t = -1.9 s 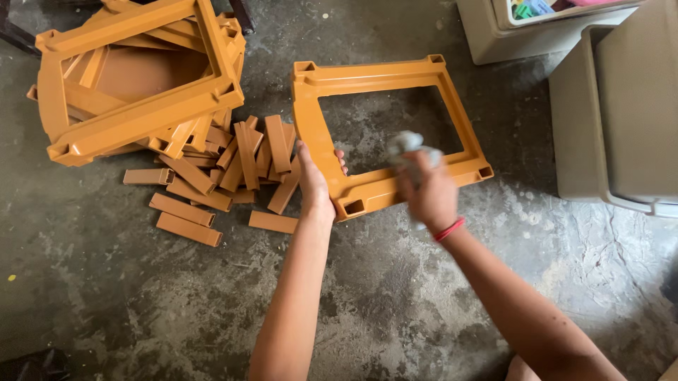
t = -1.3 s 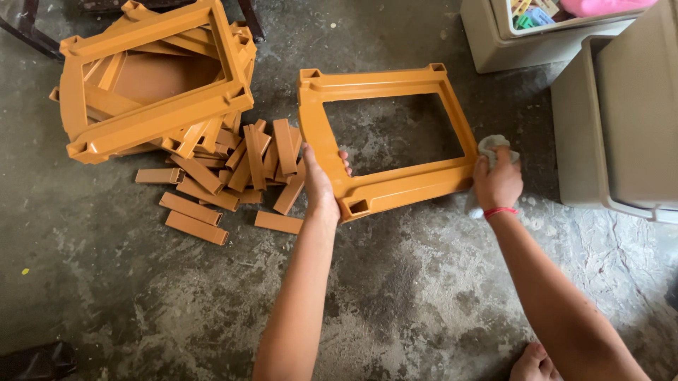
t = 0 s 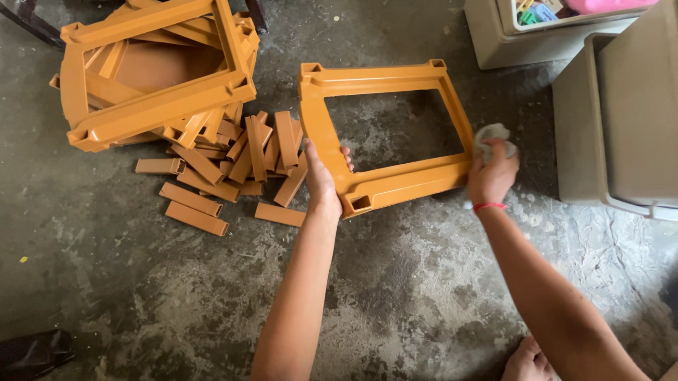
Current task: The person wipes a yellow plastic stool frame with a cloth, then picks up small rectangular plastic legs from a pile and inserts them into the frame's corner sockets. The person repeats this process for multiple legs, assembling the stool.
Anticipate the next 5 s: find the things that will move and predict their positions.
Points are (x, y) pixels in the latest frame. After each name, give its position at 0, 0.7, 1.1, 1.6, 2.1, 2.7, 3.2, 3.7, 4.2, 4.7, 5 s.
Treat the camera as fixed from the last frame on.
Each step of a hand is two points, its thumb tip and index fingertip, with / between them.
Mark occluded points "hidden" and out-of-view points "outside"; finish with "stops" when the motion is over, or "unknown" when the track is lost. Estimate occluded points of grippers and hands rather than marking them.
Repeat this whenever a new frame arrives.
gray cloth: (494, 143) (473, 146) (351, 176) (380, 160) (409, 154) (364, 168) (369, 166) (428, 152) (358, 172) (405, 157) (367, 164)
right hand: (480, 154)/(487, 139) (465, 151)/(467, 150) (349, 201)/(349, 190) (378, 180)/(376, 171) (401, 168)/(403, 161) (362, 189)/(364, 178) (365, 191)/(365, 179) (418, 161)/(421, 154) (354, 196)/(356, 182) (392, 176)/(396, 162) (367, 193)/(368, 178)

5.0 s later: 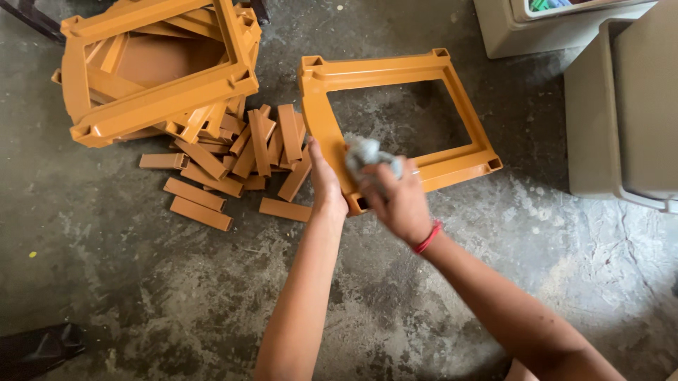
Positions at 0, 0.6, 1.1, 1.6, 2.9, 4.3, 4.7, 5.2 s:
gray cloth: (369, 159) (391, 153) (468, 139) (381, 155) (376, 155) (391, 150) (492, 138) (358, 164)
right hand: (369, 188)/(370, 173) (388, 176)/(389, 163) (459, 149)/(463, 139) (377, 177)/(377, 166) (374, 177)/(377, 164) (387, 173)/(390, 158) (479, 147)/(485, 136) (359, 194)/(360, 174)

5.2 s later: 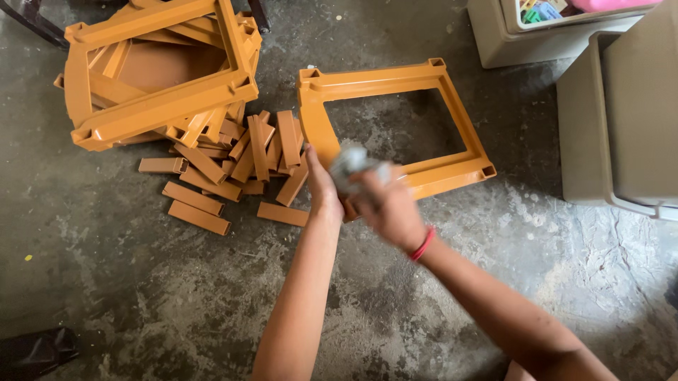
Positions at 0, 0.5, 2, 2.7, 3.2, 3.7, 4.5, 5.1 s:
gray cloth: (355, 168) (419, 147) (450, 141) (366, 162) (449, 143) (349, 169) (372, 163) (425, 150)
left hand: (304, 149)/(322, 151) (306, 148)/(337, 151) (305, 145)/(336, 148) (305, 149)/(333, 146) (308, 148)/(338, 150) stops
right hand: (356, 197)/(357, 177) (410, 163)/(414, 150) (443, 152)/(446, 141) (369, 185)/(368, 170) (442, 153)/(446, 142) (349, 194)/(347, 177) (367, 182)/(369, 169) (420, 164)/(421, 151)

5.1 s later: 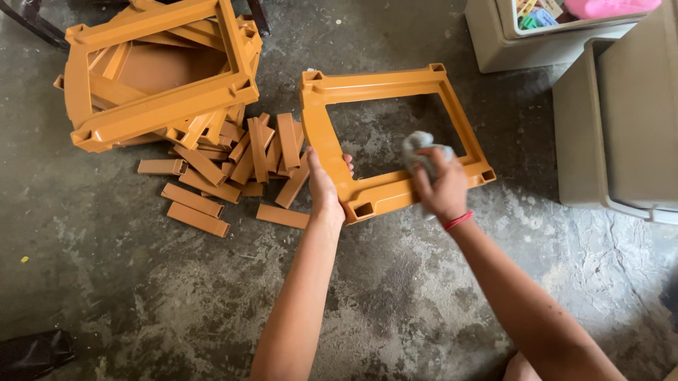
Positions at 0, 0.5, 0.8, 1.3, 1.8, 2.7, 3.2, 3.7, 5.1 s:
gray cloth: (424, 151) (388, 159) (348, 177) (429, 150) (363, 166) (444, 149) (352, 175) (471, 142) (433, 152)
left hand: (308, 149)/(338, 151) (304, 150)/(333, 151) (301, 148)/(335, 147) (308, 149)/(338, 151) (305, 152)/(324, 151) (310, 149)/(340, 152) stops
right hand: (419, 165)/(419, 152) (384, 177)/(386, 164) (343, 202)/(342, 186) (422, 162)/(426, 151) (359, 188)/(360, 173) (437, 160)/(441, 148) (352, 201)/(352, 183) (459, 157)/(467, 144) (424, 163)/(429, 151)

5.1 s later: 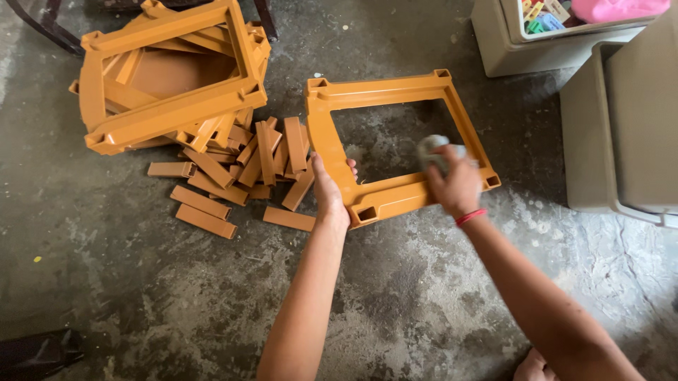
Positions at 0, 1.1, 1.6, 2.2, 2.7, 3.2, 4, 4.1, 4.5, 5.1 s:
gray cloth: (438, 153) (400, 159) (440, 149) (399, 159) (429, 152) (445, 151) (411, 160) (446, 154) (498, 148) (354, 180)
right hand: (428, 165)/(434, 152) (393, 176)/(396, 161) (436, 161)/(440, 147) (393, 175)/(397, 158) (426, 163)/(428, 148) (439, 160)/(442, 147) (410, 183)/(408, 167) (443, 172)/(443, 157) (490, 152)/(497, 142) (353, 207)/(350, 193)

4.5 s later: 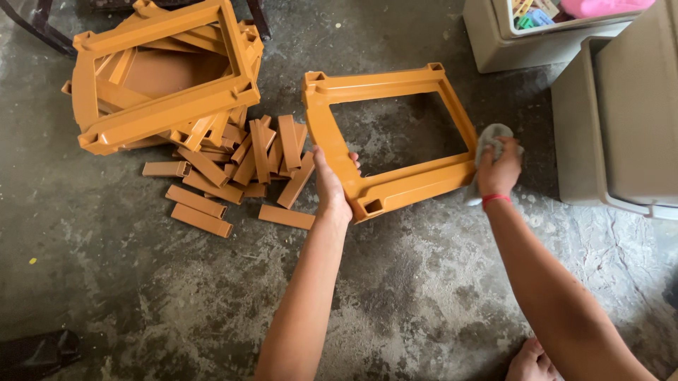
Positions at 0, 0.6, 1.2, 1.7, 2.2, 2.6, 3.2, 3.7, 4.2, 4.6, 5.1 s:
gray cloth: (495, 144) (351, 175) (491, 148) (357, 172) (462, 147) (486, 143) (372, 169) (497, 136) (408, 154) (377, 162) (488, 134)
left hand: (312, 148)/(344, 152) (303, 152)/(341, 153) (306, 148)/(338, 154) (303, 155)/(335, 153) (306, 148)/(335, 153) (306, 150)/(336, 152) (306, 155)/(327, 155) (310, 150)/(339, 151) (305, 154)/(335, 157) (304, 155)/(332, 155) (307, 150)/(339, 156)
right hand: (486, 148)/(493, 139) (350, 203)/(348, 188) (492, 147)/(500, 142) (353, 198)/(356, 182) (454, 160)/(459, 148) (477, 149)/(484, 141) (364, 189)/(366, 174) (490, 143)/(498, 133) (394, 171)/(398, 159) (379, 185)/(376, 167) (481, 146)/(487, 136)

